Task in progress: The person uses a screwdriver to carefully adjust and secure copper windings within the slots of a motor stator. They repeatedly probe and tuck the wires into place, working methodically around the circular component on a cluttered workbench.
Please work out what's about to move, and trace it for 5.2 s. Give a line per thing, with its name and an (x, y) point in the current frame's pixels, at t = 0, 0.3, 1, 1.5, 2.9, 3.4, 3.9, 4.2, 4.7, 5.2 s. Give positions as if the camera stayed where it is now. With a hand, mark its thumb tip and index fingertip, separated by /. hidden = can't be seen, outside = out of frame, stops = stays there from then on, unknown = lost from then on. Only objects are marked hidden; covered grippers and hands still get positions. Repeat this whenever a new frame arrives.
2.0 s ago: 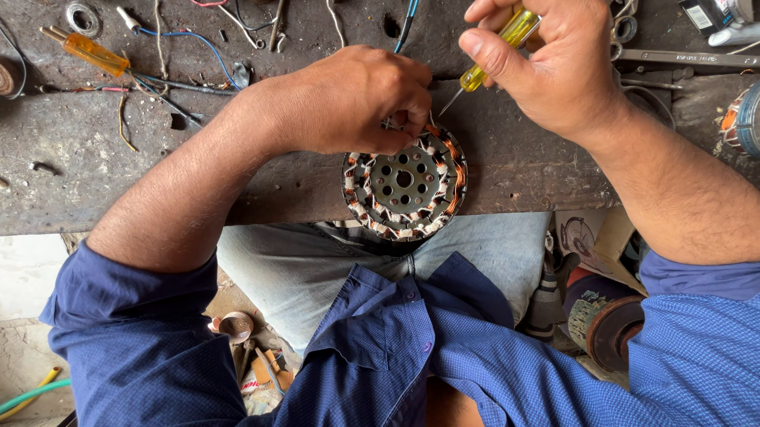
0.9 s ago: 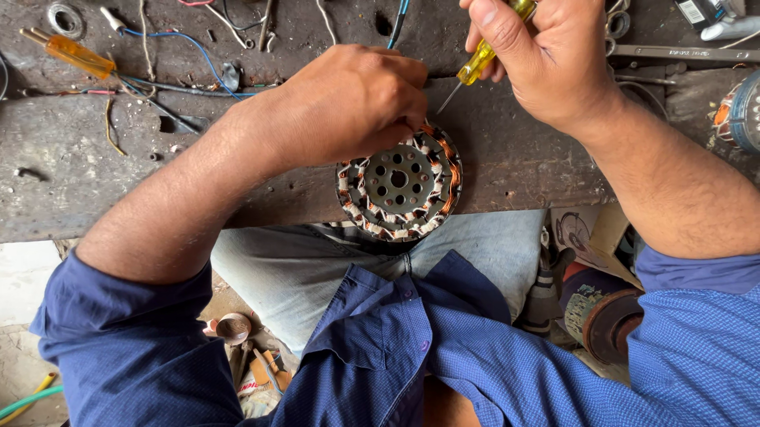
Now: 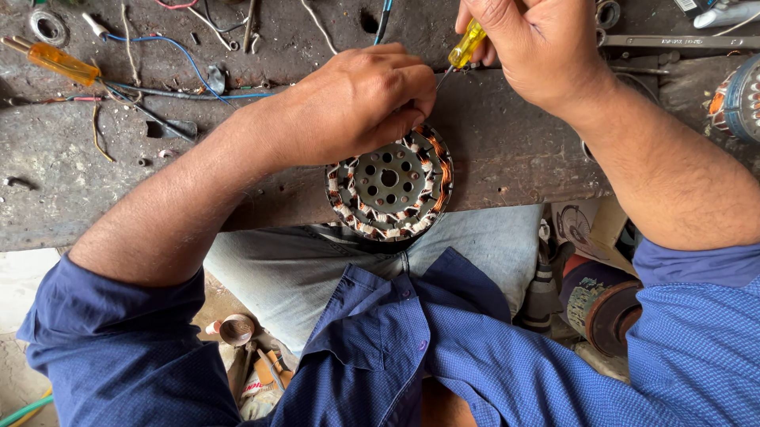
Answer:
yellow-handled screwdriver: (465, 45) (468, 46) (468, 49) (467, 51) hidden (437, 63) (455, 87) (458, 77) stops
white binding string: (319, 26) (321, 27) (318, 26) (343, 43) hidden hidden hidden (381, 84) stops
left hand: (415, 122)/(410, 112) (415, 134)/(423, 115) (404, 145)/(400, 137) (405, 179)/(401, 171) unknown
right hand: outside/(469, 29) outside/(471, 27) outside/(473, 29) outside/(469, 32) outside (436, 50)/(443, 46) (450, 106)/(450, 86) (454, 96)/(451, 78) stops

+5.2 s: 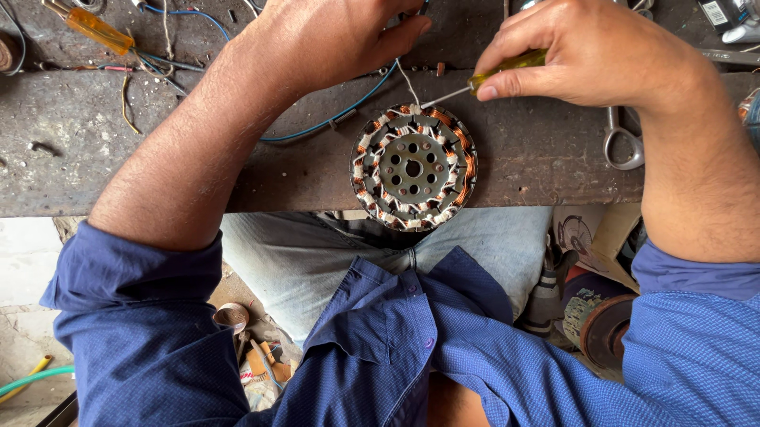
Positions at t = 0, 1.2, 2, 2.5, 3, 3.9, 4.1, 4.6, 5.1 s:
yellow-handled screwdriver: (487, 77) (483, 88) (482, 98) (473, 102) stops
left hand: (413, 33)/(396, 22) (413, 38)/(388, 27) (413, 44)/(390, 32) (411, 47)/(389, 32) (412, 47)/(390, 32) (411, 49)/(390, 30) (411, 51)/(388, 34) stops
right hand: (484, 101)/(481, 79) (475, 110)/(476, 88) (452, 119)/(473, 102) (445, 125)/(468, 100) (445, 121)/(469, 97) (440, 128)/(474, 100) (444, 122)/(476, 94) (446, 123)/(478, 96) (442, 124)/(472, 100)

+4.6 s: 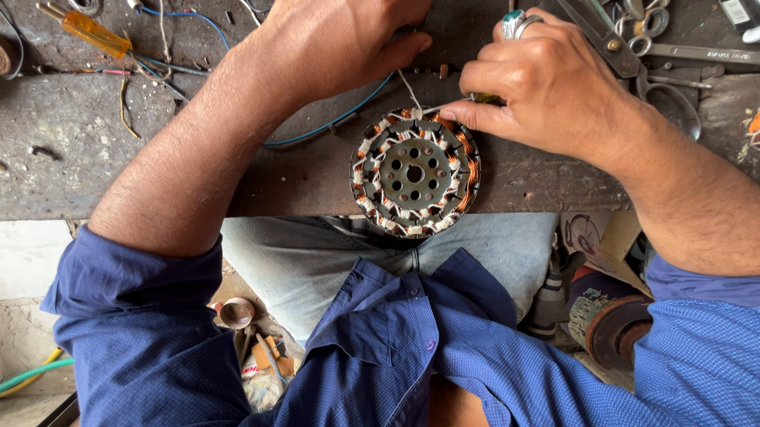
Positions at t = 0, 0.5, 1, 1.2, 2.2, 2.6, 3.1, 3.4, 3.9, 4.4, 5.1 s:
yellow-handled screwdriver: (480, 98) (477, 99) (485, 93) (481, 98) (482, 97) (484, 101) (480, 105) (481, 107) (465, 108) (477, 106) (477, 116)
white binding string: (408, 88) (408, 91) (409, 88) (409, 90) (409, 89) (407, 89) (407, 90) (406, 90) (407, 91) (413, 98) (421, 109)
right hand: (450, 121)/(484, 93) (446, 122)/(478, 98) (456, 116)/(486, 89) (451, 119)/(480, 91) (447, 122)/(477, 102) (450, 126)/(480, 105) (444, 127)/(478, 103) (443, 129)/(480, 102) (444, 125)/(483, 103) (437, 128)/(470, 112) (437, 143)/(467, 119)

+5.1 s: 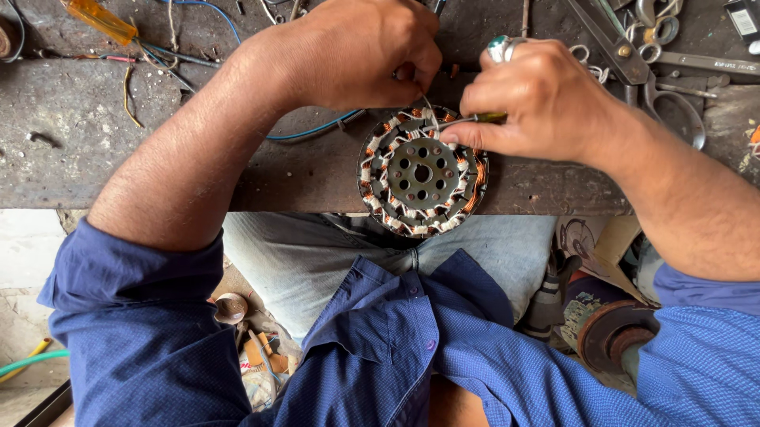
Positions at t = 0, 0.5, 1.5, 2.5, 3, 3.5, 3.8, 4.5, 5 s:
yellow-handled screwdriver: (484, 117) (490, 96) hidden (504, 42) (472, 28) (494, 63) (508, 59) (499, 55) (536, 93)
round motor stator with copper windings: (423, 173) (423, 178) (426, 126) (422, 119) (425, 121) (426, 125) (427, 126) (426, 128) (414, 140)
white binding string: (430, 109) (432, 97) (451, 70) (453, 48) (452, 51) (447, 60) (452, 63) (455, 73) (454, 84)
left hand: (409, 98)/(414, 93) (432, 84)/(440, 69) (437, 66)/(424, 60) (438, 58)/(448, 49) (439, 55)/(425, 48) (438, 55)/(424, 49) (442, 60)/(430, 47) (442, 62)/(429, 30) (442, 89)/(469, 66)
right hand: (444, 143)/(474, 121) (445, 122)/(472, 109) (459, 91)/(506, 83) (455, 59)/(487, 57) (483, 50)/(499, 42) (458, 67)/(466, 65) (465, 74)/(472, 70) (462, 76)/(459, 78) (501, 24)/(499, 41)

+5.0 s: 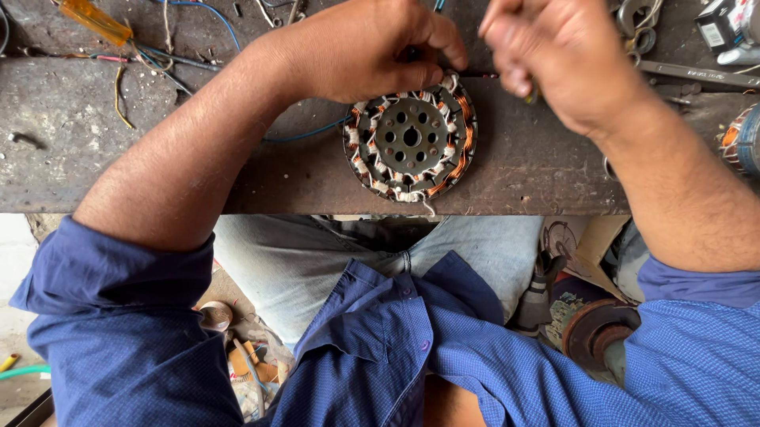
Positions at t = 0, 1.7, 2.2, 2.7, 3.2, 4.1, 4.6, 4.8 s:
yellow-handled screwdriver: (531, 91) hidden hidden hidden (532, 23) (510, 56) stops
left hand: (439, 85)/(466, 63) (427, 84)/(430, 82) (428, 87)/(428, 79) (436, 87)/(431, 78) (429, 86)/(434, 77) (441, 76)/(440, 65) stops
right hand: (498, 22)/(495, 39) outside/(559, 7) (551, 11)/(537, 20) outside/(575, 25) (562, 12)/(557, 31) (485, 67)/(492, 69) (491, 60)/(496, 57) (497, 72)/(496, 61)

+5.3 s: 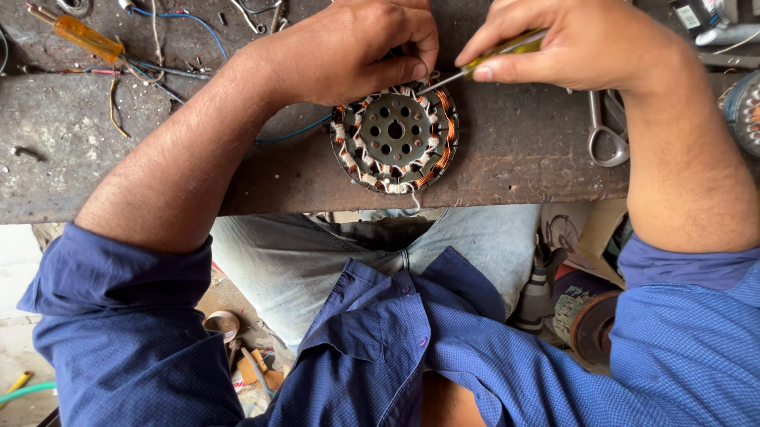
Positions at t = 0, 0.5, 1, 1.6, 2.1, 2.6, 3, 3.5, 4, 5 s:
yellow-handled screwdriver: (487, 59) (481, 55) (446, 90) hidden hidden hidden hidden (524, 27) (489, 48) (476, 74)
white binding string: (428, 75) (424, 72) (420, 69) (418, 76) (438, 67) (440, 52) (446, 46) (448, 54) (433, 53) (429, 53)
left hand: (419, 75)/(418, 66) (418, 76)/(416, 68) (402, 91)/(391, 58) (407, 92)/(390, 68) (407, 94)/(390, 71) (429, 87)/(428, 60) (439, 72)/(425, 58) (427, 76)/(424, 65) (424, 45)/(421, 49) (431, 7)/(427, 28)
right hand: (485, 77)/(470, 60) (473, 80)/(466, 55) (448, 94)/(452, 83) (429, 83)/(451, 81) (446, 41)/(461, 58) (449, 55)/(467, 46) (450, 30)/(477, 38) (464, 39)/(499, 37) (443, 74)/(457, 51) (427, 99)/(435, 77)

